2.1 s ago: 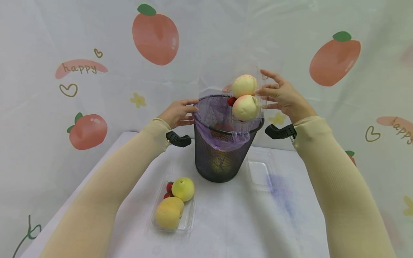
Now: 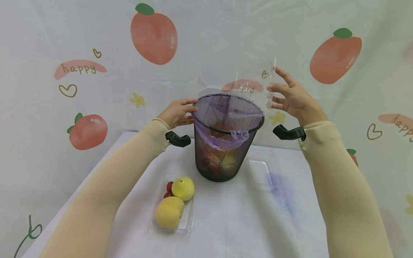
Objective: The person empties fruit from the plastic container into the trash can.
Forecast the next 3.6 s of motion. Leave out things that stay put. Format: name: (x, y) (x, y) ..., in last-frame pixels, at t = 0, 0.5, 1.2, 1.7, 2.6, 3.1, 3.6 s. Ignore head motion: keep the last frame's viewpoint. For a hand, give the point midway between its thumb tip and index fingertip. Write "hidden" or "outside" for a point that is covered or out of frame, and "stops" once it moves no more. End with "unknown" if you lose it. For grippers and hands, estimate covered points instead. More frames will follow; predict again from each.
clear plastic container: (254, 87) (252, 92) (254, 94) (263, 95) (284, 103) (291, 110) (296, 120)
right hand: (269, 76) (271, 79) (272, 81) (282, 83) (301, 92) (309, 101) (314, 112)

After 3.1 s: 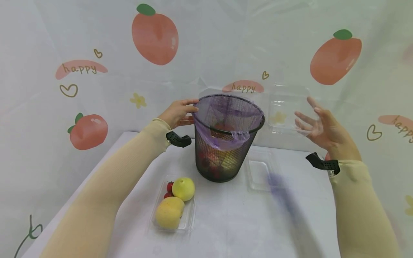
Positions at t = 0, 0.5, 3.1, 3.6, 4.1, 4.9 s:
clear plastic container: (291, 110) (297, 121) hidden hidden (303, 188) (300, 189)
right hand: (309, 101) (314, 113) unknown

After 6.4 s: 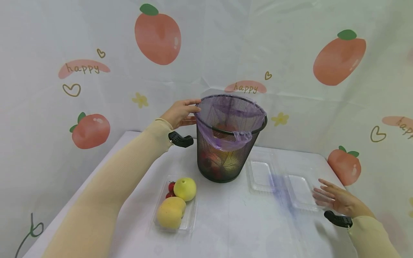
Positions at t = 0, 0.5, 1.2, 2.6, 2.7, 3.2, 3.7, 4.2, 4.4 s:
right hand: (322, 184) (322, 186) (325, 186) (321, 164) (314, 164) (279, 167) (243, 178) (214, 188) (206, 191)

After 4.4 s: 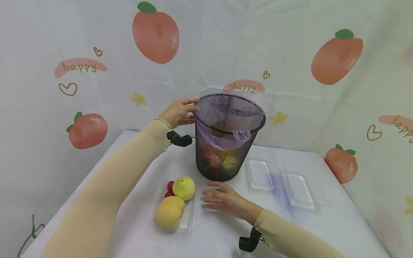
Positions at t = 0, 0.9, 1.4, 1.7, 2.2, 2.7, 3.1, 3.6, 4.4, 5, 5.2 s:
clear plastic container: (175, 205) (175, 205) (175, 205) (173, 205) (171, 205) (171, 204) (172, 206) (182, 208) (203, 206) (220, 204) (225, 202)
yellow-green pear: (184, 188) (184, 188) (184, 188) (183, 188) (182, 188) (182, 187) (182, 190) (187, 190) (207, 188) (221, 186) (225, 185)
yellow peach: (170, 212) (170, 212) (170, 212) (169, 212) (168, 212) (168, 211) (169, 216) (176, 217) (196, 216) (212, 214) (216, 213)
pair of small red fruits: (170, 189) (170, 189) (170, 190) (169, 190) (169, 189) (169, 189) (168, 193) (173, 194) (192, 192) (205, 190) (209, 190)
right hand: (205, 190) (193, 193) (192, 192) (192, 192) (191, 190) (190, 189) (190, 192) (197, 192) (217, 190) (232, 188) (236, 186)

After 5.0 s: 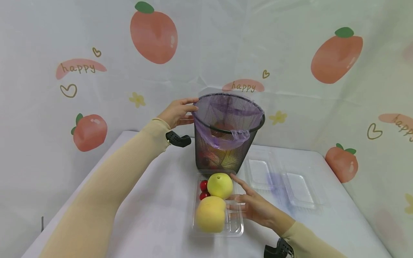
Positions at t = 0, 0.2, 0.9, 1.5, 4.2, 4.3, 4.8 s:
clear plastic container: (219, 204) (224, 202) (237, 201) (249, 196) hidden hidden hidden
yellow-green pear: (220, 186) (224, 185) (237, 184) (249, 178) hidden hidden hidden
yellow peach: (211, 214) (215, 213) (230, 212) (243, 207) hidden hidden hidden
pair of small red fruits: (204, 191) (207, 190) (220, 189) (232, 182) hidden hidden hidden
right hand: (231, 188) (235, 186) (249, 185) (263, 179) unknown

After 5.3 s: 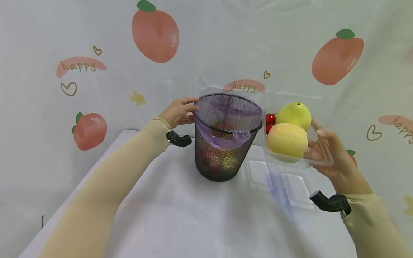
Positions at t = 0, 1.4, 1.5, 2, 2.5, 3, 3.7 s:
clear plastic container: hidden (281, 113) (281, 112) (273, 105) (268, 102) (263, 100) (258, 99)
yellow-green pear: hidden (287, 96) (286, 95) (280, 89) (274, 85) (270, 83) (265, 81)
yellow peach: hidden (273, 117) (272, 116) (265, 110) (259, 106) (255, 104) (252, 103)
pair of small red fruits: hidden (264, 99) (263, 98) (258, 92) (255, 88) (252, 87) (250, 85)

